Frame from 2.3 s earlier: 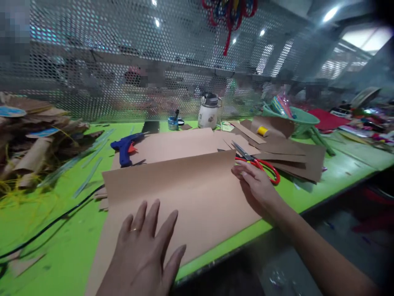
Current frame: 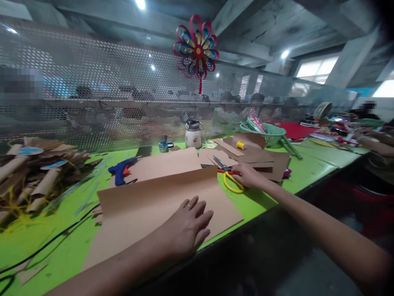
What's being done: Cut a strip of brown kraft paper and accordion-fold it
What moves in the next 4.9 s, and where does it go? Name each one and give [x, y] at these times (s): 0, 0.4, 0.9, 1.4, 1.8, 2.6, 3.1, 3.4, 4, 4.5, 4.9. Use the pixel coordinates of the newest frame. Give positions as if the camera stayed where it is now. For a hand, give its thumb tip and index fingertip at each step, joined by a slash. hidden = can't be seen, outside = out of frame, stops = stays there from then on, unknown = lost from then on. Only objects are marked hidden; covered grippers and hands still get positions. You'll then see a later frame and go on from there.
scissors with red and yellow handles: [227, 173] [227, 172] [228, 171] [229, 166] [236, 158] stops
red and black utility knife: hidden hidden hidden [222, 171] [222, 171] [233, 173] [248, 191] [260, 210] [269, 215] [272, 215] [271, 223]
left hand: [210, 230]/[212, 220] [213, 212]/[207, 208] [213, 206]/[207, 203] [213, 207]/[206, 205] [211, 207]/[206, 206] [208, 204]/[207, 192] [201, 196]/[206, 187] [207, 196]/[210, 187] [223, 217]/[225, 206] stops
right hand: [233, 174]/[232, 173] [230, 173]/[232, 172] [235, 181]/[229, 170] [233, 171]/[232, 162] [238, 152]/[237, 153] [248, 181]/[244, 178] [253, 197]/[247, 189] [268, 213]/[256, 201] [276, 217]/[260, 207] [280, 219]/[264, 208] [282, 226]/[265, 215]

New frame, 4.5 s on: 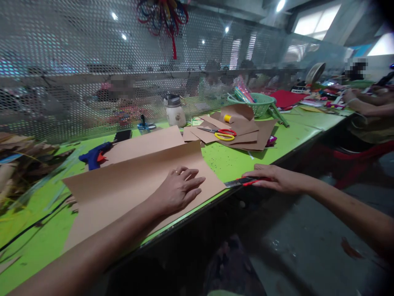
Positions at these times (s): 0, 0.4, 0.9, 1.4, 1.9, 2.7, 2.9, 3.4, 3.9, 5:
large brown kraft paper sheet: [143, 186] [143, 186] [143, 186] [143, 186] [143, 186] [143, 186] [143, 186] [143, 186] [143, 186] [142, 211]
red and black utility knife: [244, 182] [243, 188] [239, 191] [231, 197] [219, 204] [186, 228] [180, 236] [163, 254] [137, 273] [146, 272]
left hand: [200, 190]/[206, 180] [200, 190]/[206, 180] [199, 189]/[206, 180] [199, 189]/[206, 181] [199, 190]/[205, 181] [201, 192]/[205, 184] [201, 192]/[205, 185] [201, 193]/[204, 186] [200, 193]/[202, 187] [97, 260]/[117, 240]
right hand: [256, 184]/[243, 177] [258, 190]/[244, 183] [256, 193]/[242, 185] [251, 197]/[237, 189] [240, 203]/[227, 194] [216, 221]/[205, 210] [212, 226]/[201, 214] [197, 239]/[187, 225] [182, 251]/[173, 234] [194, 250]/[178, 231]

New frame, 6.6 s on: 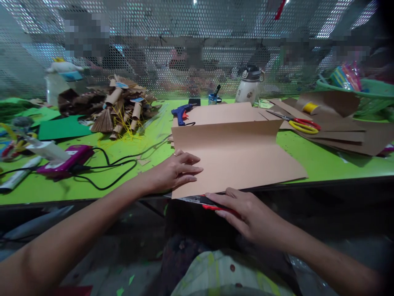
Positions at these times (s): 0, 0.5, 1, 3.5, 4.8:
brown kraft paper strip: hidden hidden hidden [318, 124] [345, 129]
red and black utility knife: [208, 203] [239, 215] [293, 139] [296, 144] hidden
left hand: [194, 179]/[203, 172] [195, 178]/[203, 169] [206, 187]/[205, 160] [187, 127]/[188, 129] unknown
right hand: [223, 213]/[208, 197] [268, 224]/[248, 202] [304, 142]/[304, 131] [367, 124]/[383, 114] [297, 137]/[288, 132]

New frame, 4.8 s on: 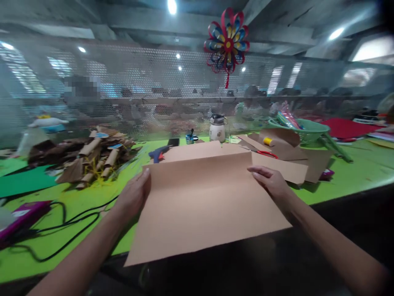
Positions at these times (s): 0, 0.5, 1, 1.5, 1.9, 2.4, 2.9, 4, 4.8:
large brown kraft paper sheet: [203, 206] [213, 203] [207, 193] [201, 174] [206, 167] [208, 167] [211, 173] [215, 178] [209, 185]
right hand: [253, 175]/[249, 170] [268, 197]/[257, 185] [260, 191]/[254, 186] [256, 179]/[255, 184] [258, 177]/[256, 176] [260, 173]/[253, 175] [254, 172]/[254, 173] [259, 180]/[258, 177] [258, 176]/[257, 173]

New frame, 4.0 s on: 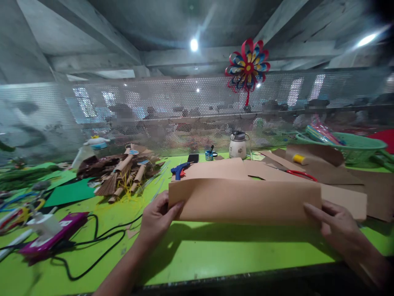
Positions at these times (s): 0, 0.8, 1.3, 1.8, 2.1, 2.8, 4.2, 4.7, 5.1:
large brown kraft paper sheet: [243, 201] [240, 208] [239, 207] [239, 211] [242, 219] [236, 226] [226, 223] stops
left hand: [182, 205]/[181, 198] [189, 202]/[190, 208] [185, 199]/[182, 207] [183, 202]/[174, 209] [184, 207]/[177, 210] [180, 218]/[180, 217] unknown
right hand: [302, 208]/[298, 204] [300, 203]/[296, 199] [297, 205]/[293, 199] [293, 209]/[287, 200] [293, 221]/[289, 214] [286, 218]/[301, 223] [287, 215]/[297, 218] [286, 214]/[277, 193] [287, 213]/[275, 199]

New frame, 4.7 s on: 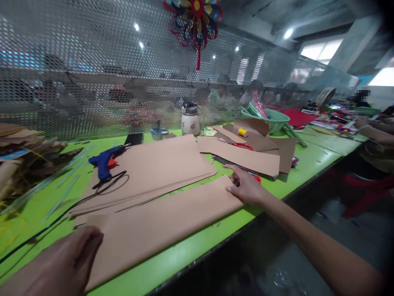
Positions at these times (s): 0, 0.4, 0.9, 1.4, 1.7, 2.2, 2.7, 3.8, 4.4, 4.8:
large brown kraft paper sheet: [171, 220] [169, 223] [174, 228] [178, 229] stops
right hand: [229, 188]/[223, 170] [230, 187]/[221, 176] [230, 190]/[223, 189] [227, 190]/[225, 188] [227, 191]/[227, 192] [225, 192]/[230, 197] [204, 215]/[198, 208] [189, 267]/[173, 246] [191, 264]/[171, 250] [189, 267]/[171, 248]

